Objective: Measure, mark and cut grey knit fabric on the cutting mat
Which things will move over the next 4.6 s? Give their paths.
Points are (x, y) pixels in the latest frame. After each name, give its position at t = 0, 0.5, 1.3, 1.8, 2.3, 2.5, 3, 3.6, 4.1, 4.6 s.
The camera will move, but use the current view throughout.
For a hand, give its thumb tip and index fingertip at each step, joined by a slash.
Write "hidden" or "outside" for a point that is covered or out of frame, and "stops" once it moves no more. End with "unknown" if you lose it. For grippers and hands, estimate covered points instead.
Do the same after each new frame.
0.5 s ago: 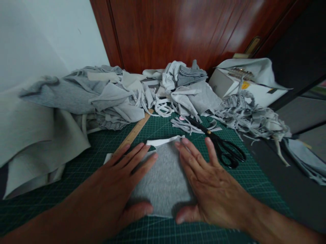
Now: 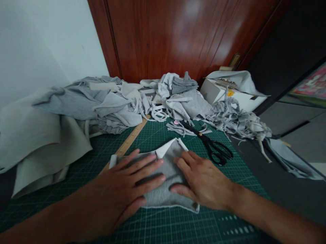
grey knit fabric piece: (160, 176) (168, 176) (157, 179) (153, 179) (161, 178) (157, 178) (170, 174) (170, 175) (168, 182) (170, 182)
left hand: (141, 196)/(165, 177) (172, 172)/(178, 170) unknown
right hand: (169, 191)/(175, 170) (175, 172)/(176, 164) (173, 189)/(171, 190) (153, 173)/(153, 166) (149, 181)/(144, 157) (152, 195)/(147, 170) (178, 197)/(180, 150) (196, 210)/(192, 145) (174, 153)/(165, 145) (129, 141)/(123, 142)

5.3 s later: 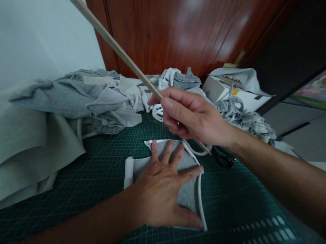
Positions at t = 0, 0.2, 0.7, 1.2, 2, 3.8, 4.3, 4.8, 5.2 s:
grey knit fabric piece: (173, 184) (172, 186) (171, 187) (165, 189) (168, 188) (177, 181) (178, 182) (177, 180) (176, 177)
wooden ruler: (138, 73) (184, 153) (185, 159) (186, 163) (188, 166) hidden hidden (200, 164) (197, 160)
left hand: (204, 234)/(204, 169) (206, 231)/(199, 171) (208, 229)/(199, 167) (184, 198)/(178, 172) (169, 208)/(175, 183) (177, 207)/(190, 194) (174, 207)/(186, 193) (176, 201)/(180, 179) (175, 197)/(183, 186)
right hand: (160, 102)/(151, 113) (180, 154)/(183, 167) (185, 165)/(178, 156) (179, 174)/(178, 157) (185, 176)/(177, 156) unknown

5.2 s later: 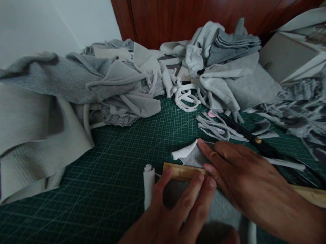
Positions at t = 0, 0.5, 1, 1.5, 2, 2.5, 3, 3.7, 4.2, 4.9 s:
grey knit fabric piece: (206, 200) (203, 198) (205, 199) (210, 206) (206, 210) (199, 208) (198, 210) (197, 206) (193, 194) (197, 197)
wooden ruler: (247, 185) (249, 183) (240, 179) (246, 180) (239, 177) (241, 176) (241, 180) (242, 179) (234, 176) (238, 177)
black tailor's scissors: (263, 145) (263, 145) (263, 145) (263, 145) (263, 145) (263, 145) (281, 132) (272, 130) stops
long light grey fabric strip: (273, 162) (273, 162) (273, 162) (273, 162) (273, 162) (273, 162) (280, 139) (272, 136) stops
left hand: (201, 225)/(215, 213) (205, 235)/(229, 227) unknown
right hand: (210, 167)/(198, 145) (210, 173)/(199, 145) (243, 209)/(230, 152) (249, 210)/(238, 165) outside/(277, 215) outside (304, 155)/(287, 144) outside/(240, 243) (252, 202)/(242, 178) (302, 216)/(270, 194)

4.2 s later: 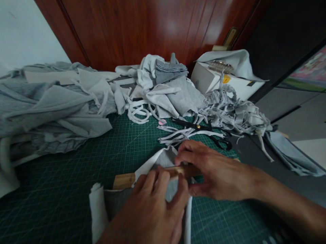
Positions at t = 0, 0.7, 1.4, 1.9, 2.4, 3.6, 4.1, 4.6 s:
grey knit fabric piece: (148, 202) (151, 204) (153, 218) (152, 217) (149, 220) (152, 222) (152, 212) (153, 206)
wooden ruler: (178, 172) (180, 172) (185, 174) (185, 171) (186, 170) (186, 172) stops
left hand: (178, 205)/(183, 180) (163, 191)/(177, 171) (171, 178)/(172, 177) (169, 175)/(171, 173) (170, 175)/(171, 171) (170, 184)/(183, 167) (174, 186)/(188, 162) (174, 186)/(185, 159)
right hand: (189, 189)/(180, 172) (211, 185)/(197, 177) (213, 209)/(195, 197) (180, 225)/(176, 188) (179, 224)/(183, 180) (177, 225)/(192, 177) (190, 229)/(193, 183) (199, 166)/(190, 162)

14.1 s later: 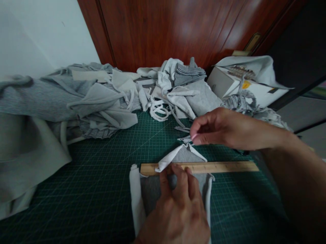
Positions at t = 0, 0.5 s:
pink tailor's chalk: (194, 137) (168, 151)
right hand: (192, 141)/(195, 143) (162, 145)/(168, 151)

